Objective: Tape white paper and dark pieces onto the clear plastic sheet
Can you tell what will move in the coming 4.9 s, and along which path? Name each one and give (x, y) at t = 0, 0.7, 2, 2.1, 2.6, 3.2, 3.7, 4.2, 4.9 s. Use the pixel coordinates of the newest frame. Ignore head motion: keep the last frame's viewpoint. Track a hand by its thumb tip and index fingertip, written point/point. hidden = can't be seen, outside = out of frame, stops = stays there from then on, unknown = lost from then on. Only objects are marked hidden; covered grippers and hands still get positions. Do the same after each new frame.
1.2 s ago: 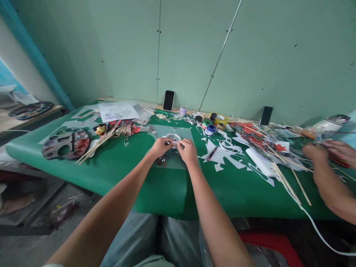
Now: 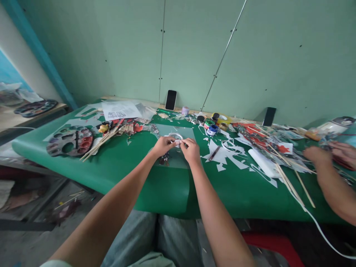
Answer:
left hand: (180, 143)/(179, 144) (178, 142)/(176, 145) (177, 143)/(176, 145) (176, 142)/(176, 144) (178, 143)/(176, 145) (173, 142)/(177, 139) (177, 143)/(177, 143) stops

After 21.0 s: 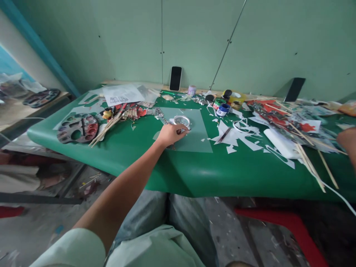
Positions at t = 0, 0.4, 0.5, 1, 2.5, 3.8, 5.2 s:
patterned cutout piece with white paper backing: (182, 131) (182, 129) (182, 126) (181, 115) (177, 116) stops
thin white tape roll: (181, 122) (181, 122) (181, 122) (181, 122) (158, 118) (153, 116) (153, 116)
left hand: (185, 132)/(185, 132) (185, 131)/(187, 128) (183, 131)/(187, 127) (176, 124)/(177, 109) (169, 110)/(172, 109) (173, 116)/(174, 113) (173, 122)/(176, 121)

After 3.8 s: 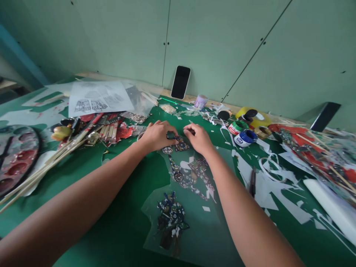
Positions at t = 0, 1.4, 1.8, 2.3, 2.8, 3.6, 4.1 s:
left hand: (176, 141)/(177, 135) (175, 154)/(181, 150) (173, 154)/(176, 154) (173, 153)/(177, 148) (173, 153)/(179, 141) (173, 154)/(181, 151) (169, 150)/(169, 138)
right hand: (183, 131)/(182, 131) (186, 143)/(184, 130) (184, 144)/(190, 129) (187, 140)/(190, 128) (182, 134)/(186, 125) (180, 135)/(184, 125) (187, 152)/(185, 137)

